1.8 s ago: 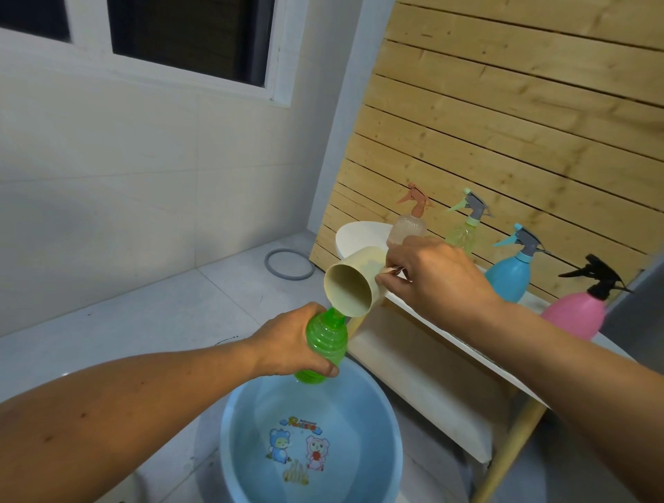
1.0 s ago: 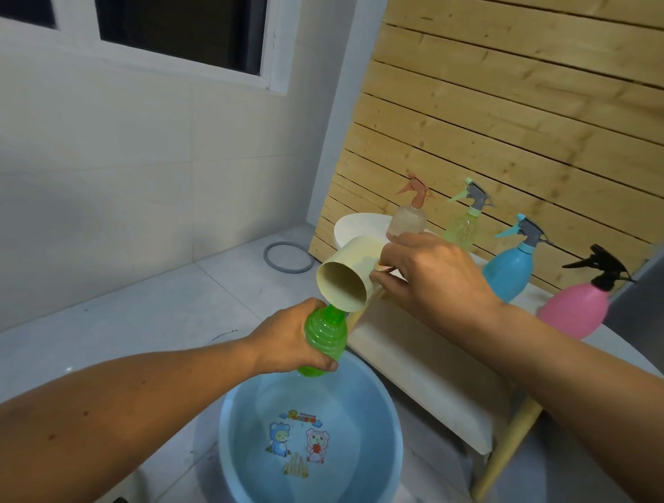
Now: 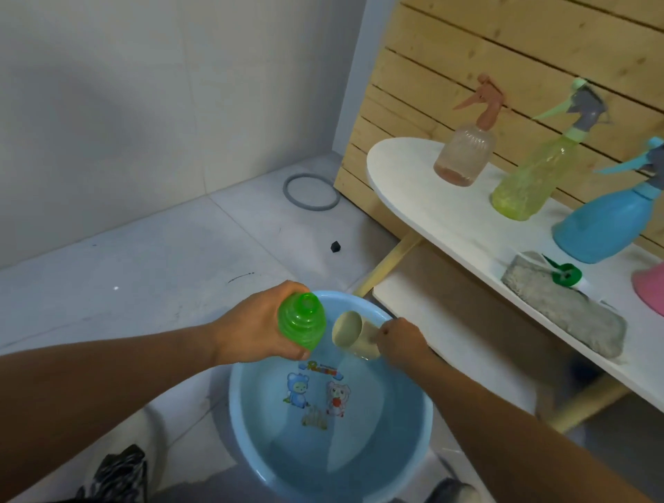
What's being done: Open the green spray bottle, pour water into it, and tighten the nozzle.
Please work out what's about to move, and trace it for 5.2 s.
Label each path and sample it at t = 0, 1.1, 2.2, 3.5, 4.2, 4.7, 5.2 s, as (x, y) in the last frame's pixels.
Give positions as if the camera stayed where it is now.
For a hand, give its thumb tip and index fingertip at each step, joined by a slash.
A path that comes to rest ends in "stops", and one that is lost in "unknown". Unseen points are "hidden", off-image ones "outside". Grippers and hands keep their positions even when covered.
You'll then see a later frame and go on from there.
green ribbed bottle: (302, 322) (295, 326) (337, 307) (345, 306) stops
cream mug with gold handle: (356, 335) (344, 312) (391, 233) (399, 236) (402, 232) (401, 229) (437, 217)
left hand: (308, 355)/(311, 301) (298, 362)/(304, 309) (350, 343)/(343, 274) (360, 343)/(352, 275) (363, 341)/(356, 275) (363, 342)/(357, 276) (361, 342)/(349, 265)
right hand: (381, 333)/(382, 346) (367, 317)/(380, 331) (435, 220)/(455, 238) (442, 225)/(457, 233) (443, 227)/(459, 230) (444, 228)/(459, 227) (475, 207)/(488, 232)

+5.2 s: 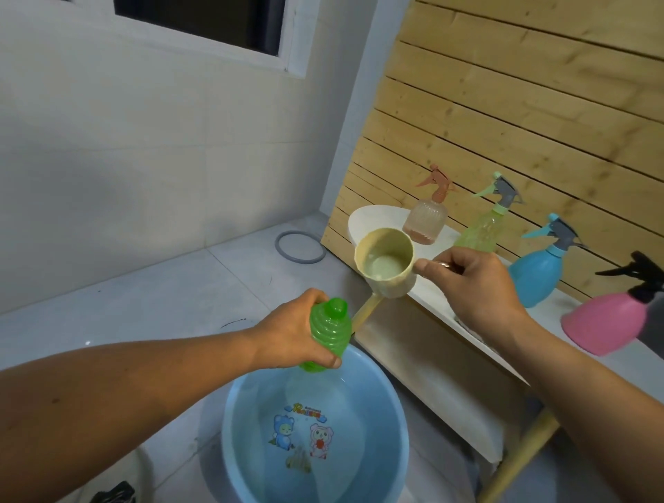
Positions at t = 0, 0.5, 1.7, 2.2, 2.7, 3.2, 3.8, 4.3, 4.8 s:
green ribbed bottle: (329, 331) (335, 332) (353, 267) (352, 269) (358, 266) (377, 280) (379, 283) (370, 284) (365, 285)
cream mug with gold handle: (386, 262) (406, 276) (385, 207) (384, 206) (395, 196) stops
white spray nozzle with green trigger: hidden (503, 311) (503, 311) (503, 311) (503, 311) (503, 311) (497, 299) (505, 145) (458, 139)
left hand: (341, 362)/(333, 302) (347, 364)/(341, 308) (363, 292)/(363, 249) (362, 295)/(361, 251) (370, 292)/(370, 248) (396, 310)/(384, 261) (397, 311)/(385, 267) (386, 311)/(377, 266) (382, 313)/(372, 265)
right hand: (417, 258)/(428, 275) (419, 294)/(423, 299) (397, 232)/(397, 233) (394, 227)/(399, 236) (430, 217)/(440, 233) (495, 288)/(516, 313) (495, 301)/(510, 318) (470, 179)/(511, 155) (427, 182)/(456, 144)

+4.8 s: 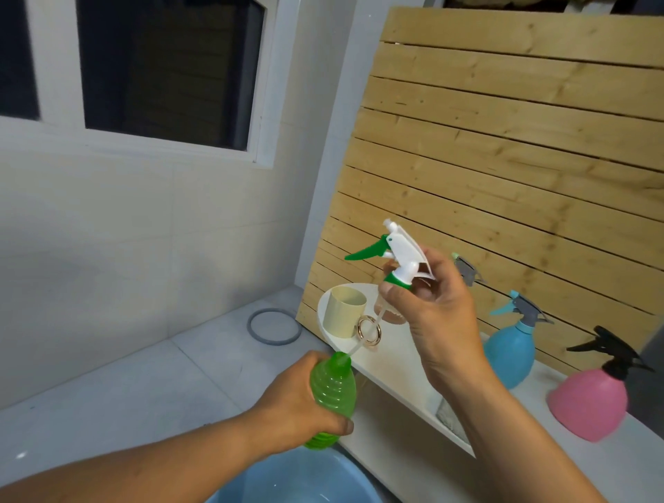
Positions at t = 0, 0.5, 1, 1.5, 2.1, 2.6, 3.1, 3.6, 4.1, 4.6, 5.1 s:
green ribbed bottle: (332, 395) (338, 396) (341, 402) (343, 398) (344, 401) (345, 409) (345, 414) (345, 415) (345, 424) (342, 420) (343, 418)
white spray nozzle with green trigger: (403, 254) (349, 313) (343, 344) (354, 339) (354, 341) (354, 354) (351, 355) (359, 358) (355, 352) (351, 352) (346, 350)
left hand: (352, 431)/(338, 369) (359, 432)/(345, 368) (364, 437)/(355, 365) (366, 434)/(361, 362) (366, 435)/(361, 364) (365, 444)/(362, 376) (360, 447)/(362, 385) (359, 451)/(363, 391) (354, 458)/(361, 399) (355, 453)/(361, 387) (363, 451)/(361, 383)
right hand: (381, 289)/(405, 249) (341, 352)/(355, 311) (347, 377)/(347, 341) (352, 373)/(357, 338) (353, 374)/(345, 323) (356, 387)/(340, 326) (357, 386)/(342, 359) (352, 395)/(358, 374) (341, 394)/(360, 361) (349, 392)/(366, 376) (326, 375)/(368, 365)

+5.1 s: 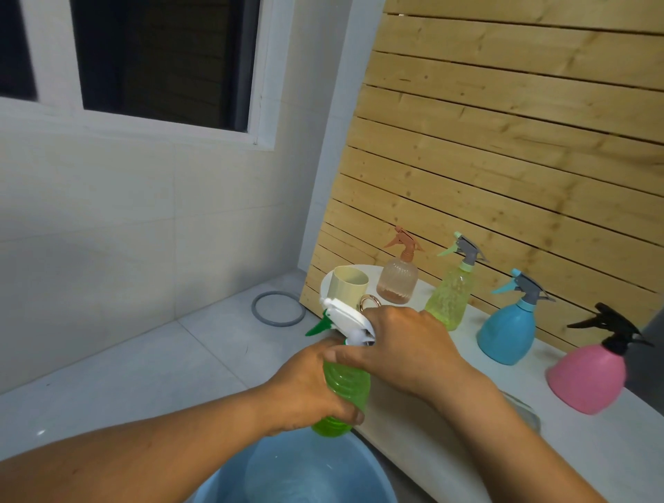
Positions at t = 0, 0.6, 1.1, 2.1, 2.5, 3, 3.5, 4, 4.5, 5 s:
green ribbed bottle: (345, 390) (344, 382) (344, 389) (348, 394) (347, 392) (349, 393) (346, 382) (346, 376) (343, 372) (350, 341)
white spray nozzle with green trigger: (348, 323) (349, 327) (354, 332) (358, 327) (355, 325) (356, 324) (352, 320) (351, 310) (349, 307) (371, 270)
left hand: (364, 420)/(362, 357) (362, 413)/(360, 350) (359, 421)/(361, 356) (363, 424)/(364, 364) (366, 422)/(366, 357) (367, 425)/(365, 360) (369, 413)/(363, 346) (367, 401)/(360, 343) (365, 395)/(355, 343) (356, 386)/(353, 327)
right hand: (328, 348)/(370, 339) (342, 354)/(356, 343) (352, 367)/(362, 351) (345, 364)/(370, 349) (338, 358)/(359, 335) (336, 356)/(371, 343) (339, 353)/(344, 284) (349, 348)/(346, 270) (338, 342)/(353, 273) (358, 304)/(372, 251)

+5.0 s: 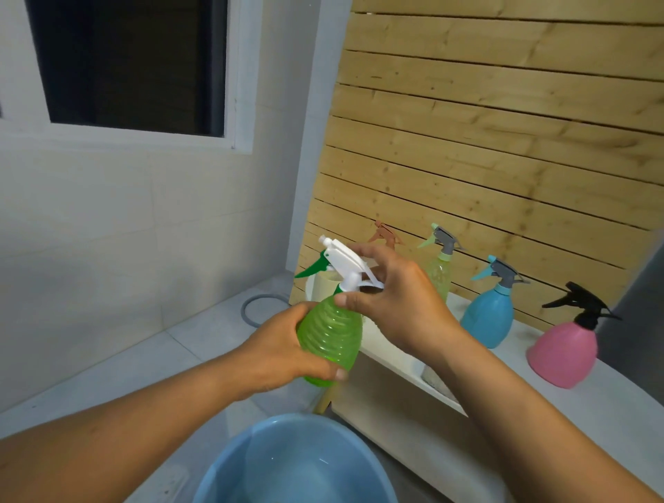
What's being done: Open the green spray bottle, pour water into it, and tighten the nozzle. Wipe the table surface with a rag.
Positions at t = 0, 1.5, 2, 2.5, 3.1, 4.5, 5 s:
green ribbed bottle: (330, 336) (634, 340) outside (663, 387) (653, 389) (646, 389) (646, 389)
white spray nozzle with green trigger: (345, 265) (661, 269) outside outside outside outside outside
gray rag: (439, 381) (439, 381) (439, 381) (439, 381) (439, 381) (463, 408) (424, 388)
left hand: (339, 379)/(334, 323) (663, 376)/(618, 320) outside/(623, 345) (635, 422)/(657, 400) (630, 428)/(651, 408) (472, 398)/(476, 366) (445, 363)/(458, 346)
right hand: (335, 299)/(345, 247) (650, 266)/(650, 262) outside outside outside/(663, 333) (484, 357)/(471, 350) (456, 388)/(449, 365)

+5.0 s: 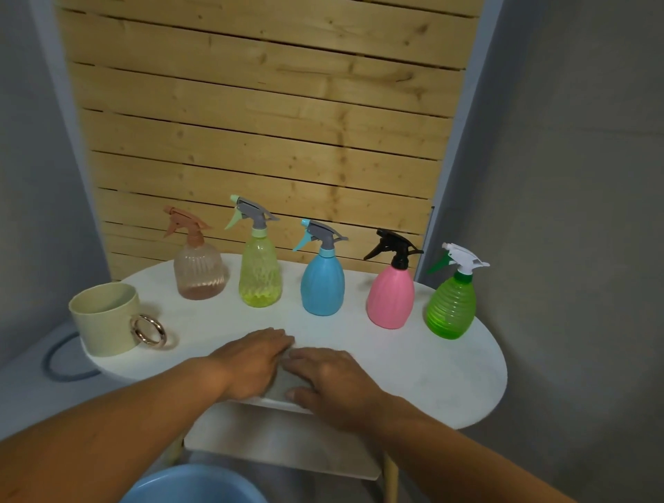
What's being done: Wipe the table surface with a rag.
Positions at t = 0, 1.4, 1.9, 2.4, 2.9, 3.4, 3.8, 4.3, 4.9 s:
green ribbed bottle: (450, 309) (450, 309) (472, 275) (462, 270) (458, 290) (459, 307) stops
white spray nozzle with green trigger: (463, 259) (463, 259) (487, 223) (472, 221) (471, 242) (474, 261) stops
gray rag: (282, 380) (421, 361) (431, 338) (428, 318) (420, 350) (420, 350) (416, 347) (403, 336) (369, 305)
pink spray bottle with black nozzle: (391, 295) (391, 295) (391, 295) (391, 295) (391, 295) (391, 295) (391, 295) (389, 288) (394, 253)
left hand: (280, 357)/(295, 329) (461, 267)/(455, 255) (478, 225)/(478, 219) (465, 222)/(466, 218) (465, 243)/(465, 238) (468, 261)/(465, 255) (461, 267)/(457, 233) (397, 251)/(400, 244) (403, 213)/(406, 205)
right hand: (289, 389)/(283, 361) (414, 368)/(400, 343) (435, 359)/(421, 324) (432, 332)/(415, 315) (424, 353)/(408, 341) (426, 354)/(411, 347) (420, 357)/(413, 352) (411, 336)/(406, 329) (380, 313)/(365, 293)

